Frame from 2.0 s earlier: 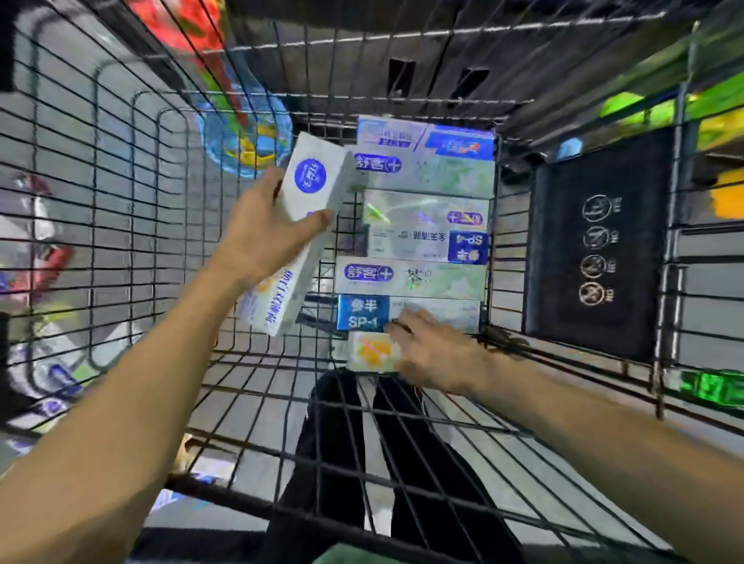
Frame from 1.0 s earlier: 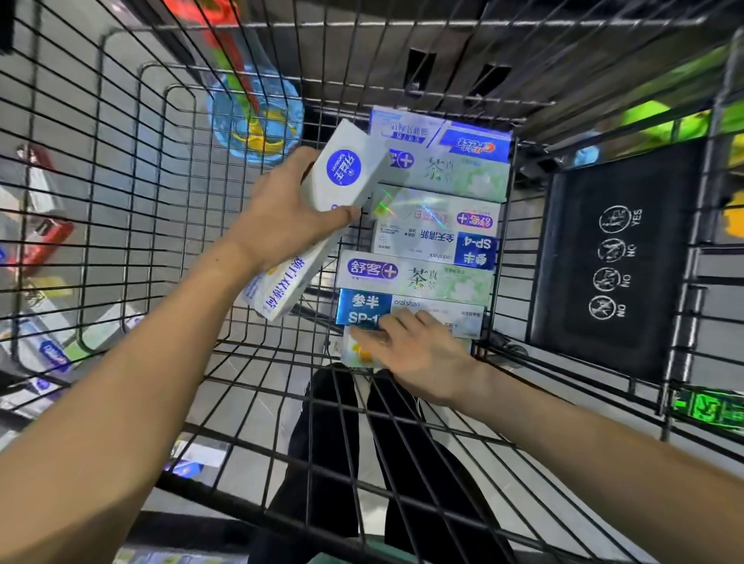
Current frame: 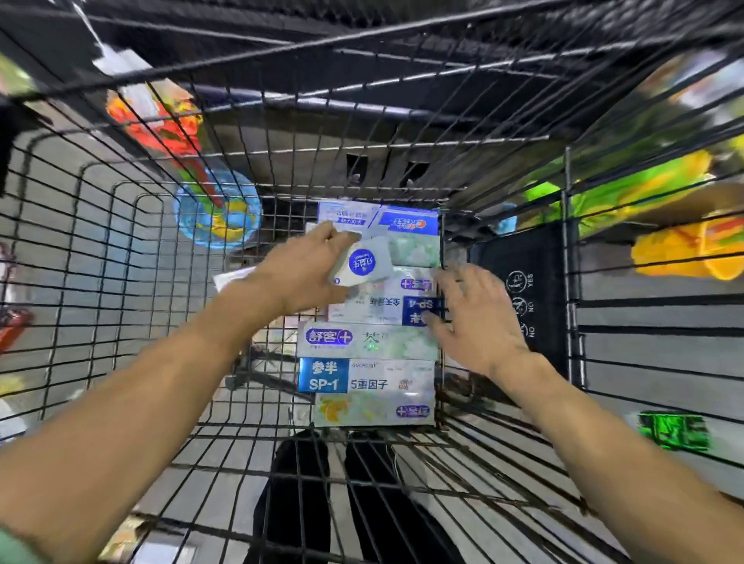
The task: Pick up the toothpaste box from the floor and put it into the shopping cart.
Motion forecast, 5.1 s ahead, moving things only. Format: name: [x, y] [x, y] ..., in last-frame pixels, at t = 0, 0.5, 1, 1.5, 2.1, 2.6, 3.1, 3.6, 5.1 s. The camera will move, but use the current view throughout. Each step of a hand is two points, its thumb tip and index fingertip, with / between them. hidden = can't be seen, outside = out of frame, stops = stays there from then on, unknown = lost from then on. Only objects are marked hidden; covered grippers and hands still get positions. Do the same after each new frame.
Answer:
white toothpaste box with blue logo and yellow swoosh: [308, 270] [380, 208] [382, 202] stops
gold and white SP-3 toothpaste box: hidden hidden hidden hidden hidden [155, 548] [155, 548] [155, 548] [127, 552]
left hand: [360, 294]/[357, 232] [411, 234]/[423, 182] [390, 233]/[393, 194] [338, 230]/[373, 194] [309, 215]/[298, 173] outside outside outside outside
right hand: [428, 309]/[442, 274] [460, 231]/[493, 190] [462, 229]/[495, 188] [464, 232]/[491, 189] [410, 219]/[433, 168] outside outside outside/[64, 560] [126, 555]/[115, 548]

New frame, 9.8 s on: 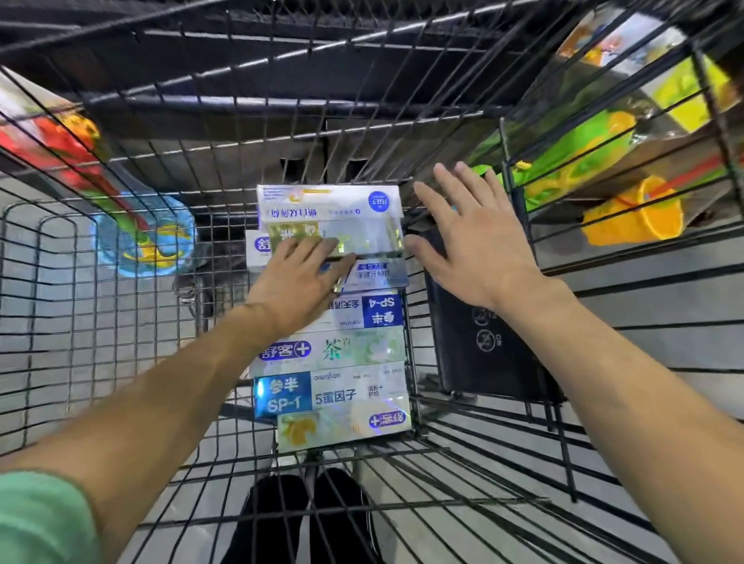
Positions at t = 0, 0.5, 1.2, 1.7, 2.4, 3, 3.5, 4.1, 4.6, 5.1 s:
left hand: [330, 295]/[343, 254] [203, 247]/[186, 178] unknown
right hand: [409, 235]/[423, 184] [303, 218]/[323, 152] unknown

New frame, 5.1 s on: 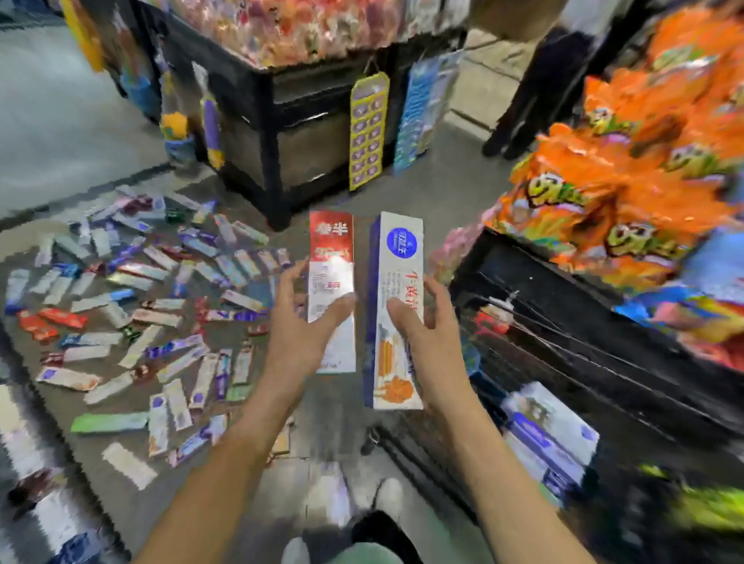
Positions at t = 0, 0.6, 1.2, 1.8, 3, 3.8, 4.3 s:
brown and white SP-4 toothpaste box: [331, 291] [631, 350] [579, 369] [530, 393] [542, 487] stops
white toothpaste box with red lettering and orange figure: [396, 310] [699, 425] [613, 448] [535, 462] [543, 462] stops
left hand: [354, 300]/[320, 265] [658, 370]/[625, 327] [597, 386]/[569, 365] [532, 406]/[527, 387] [533, 492]/[554, 476] [548, 379]/[531, 352] [284, 302]/[257, 288]
right hand: [388, 306]/[407, 281] [675, 412]/[708, 404] [601, 460]/[611, 441] [539, 492]/[543, 462] [597, 450]/[600, 441] [603, 394]/[597, 378] [355, 295]/[361, 273]

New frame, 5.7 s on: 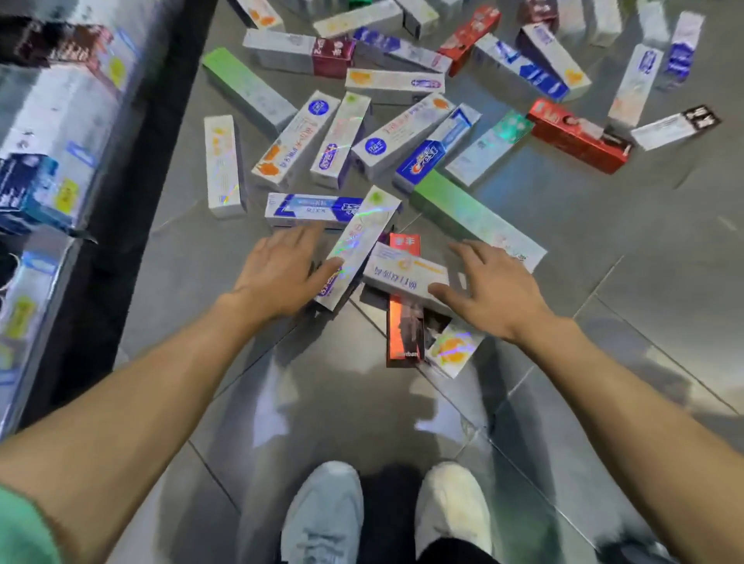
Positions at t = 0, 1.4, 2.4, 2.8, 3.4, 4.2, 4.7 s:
shiny white and purple toothpaste box with green spot: [357, 248] [400, 87] hidden hidden hidden hidden hidden
white toothpaste box with blue logo and yellow swoosh: [424, 280] [521, 166] hidden hidden hidden hidden hidden
left hand: [337, 260]/[317, 229] [416, 79]/[384, 54] unknown
right hand: [432, 284]/[451, 246] [500, 126]/[545, 96] unknown

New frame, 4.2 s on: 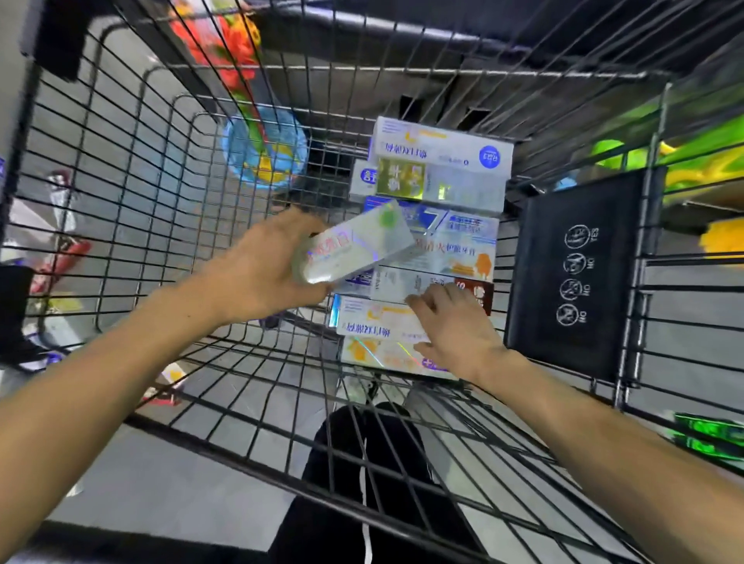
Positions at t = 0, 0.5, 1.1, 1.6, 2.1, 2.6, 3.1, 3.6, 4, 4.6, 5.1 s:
shiny white and purple toothpaste box with green spot: [355, 244] [424, 370] [411, 364] [411, 364] hidden hidden hidden hidden hidden hidden hidden
white toothpaste box with blue logo and yellow swoosh: [395, 322] [414, 325] [414, 325] [414, 325] hidden hidden hidden hidden hidden hidden hidden
red Canban toothpaste box: [145, 391] [145, 391] [145, 391] [145, 391] [145, 391] [145, 391] [145, 391] [145, 391] [147, 391] [55, 420] outside
shiny toothpaste box with orange fruit picture: [163, 362] [163, 362] [163, 362] [163, 362] [163, 362] [163, 362] [163, 362] [163, 362] [160, 362] [81, 381] outside
left hand: [333, 289]/[329, 238] [409, 381]/[430, 335] [386, 373]/[411, 328] [240, 208]/[208, 119] outside outside [77, 414]/[71, 418] [118, 392]/[99, 396] [141, 379]/[133, 392] [52, 404]/[36, 408] outside
right hand: [428, 366]/[421, 314] [473, 257]/[484, 232] [467, 253]/[475, 211] [344, 200]/[379, 156] outside outside [76, 379]/[79, 346] [137, 360]/[135, 336] [149, 369]/[163, 346] [78, 387]/[74, 371] outside

